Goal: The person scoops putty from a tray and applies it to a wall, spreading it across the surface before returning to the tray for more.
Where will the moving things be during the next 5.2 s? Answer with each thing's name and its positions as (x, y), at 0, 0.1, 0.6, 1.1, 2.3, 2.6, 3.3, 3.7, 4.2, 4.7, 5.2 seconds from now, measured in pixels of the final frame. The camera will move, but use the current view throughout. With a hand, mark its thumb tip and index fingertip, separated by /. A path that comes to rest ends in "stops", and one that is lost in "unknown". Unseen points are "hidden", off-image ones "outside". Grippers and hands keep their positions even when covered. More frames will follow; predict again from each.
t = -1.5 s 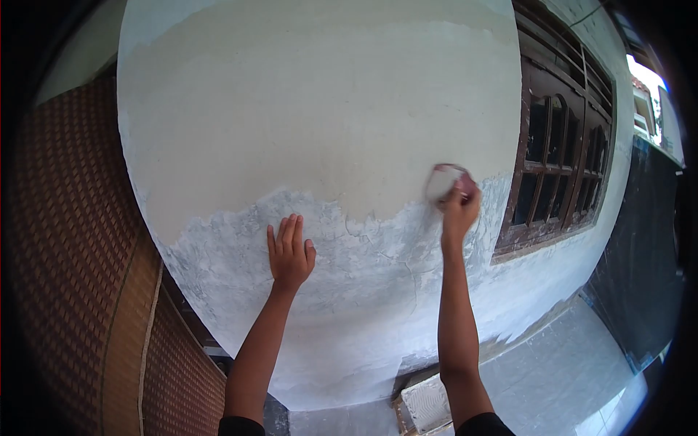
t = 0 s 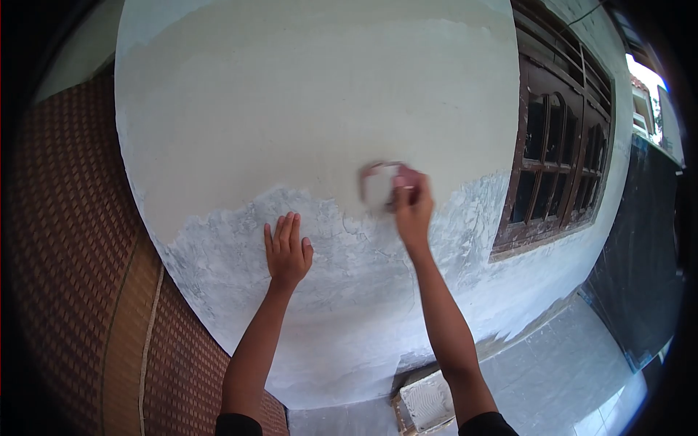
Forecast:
reddish putty scraper: (386, 185) (382, 190) (415, 191) (419, 191) (407, 180) (432, 172) (379, 184) (469, 190) (462, 272) (458, 360) (459, 400)
right hand: (404, 179)/(409, 177) (395, 185)/(402, 180) (418, 187)/(422, 184) (429, 190)/(429, 188) (418, 176)/(421, 171) (447, 169)/(447, 165) (398, 177)/(400, 168) (481, 186)/(478, 187) (474, 266)/(470, 265) (465, 356)/(463, 353) (462, 397)/(465, 394)

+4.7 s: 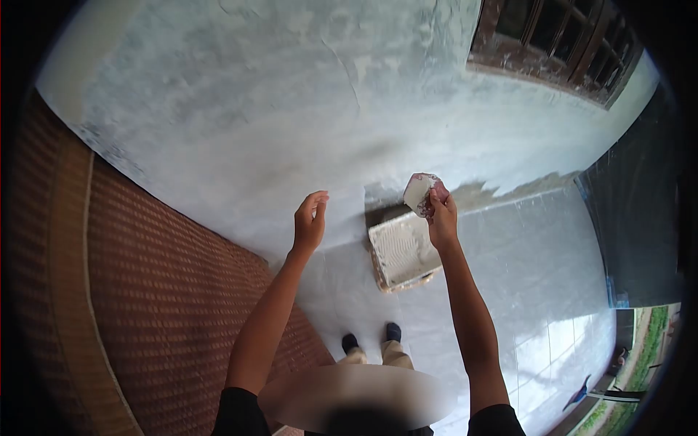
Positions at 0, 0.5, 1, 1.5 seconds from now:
reddish putty scraper: (424, 194) (432, 253) (418, 258) (411, 257)
left hand: (322, 200)/(325, 194) (370, 264)/(369, 257) (381, 276)/(375, 268) (382, 279)/(380, 270)
right hand: (433, 190)/(432, 185) (435, 249)/(439, 246) (419, 257)/(421, 254) (411, 260)/(413, 260)

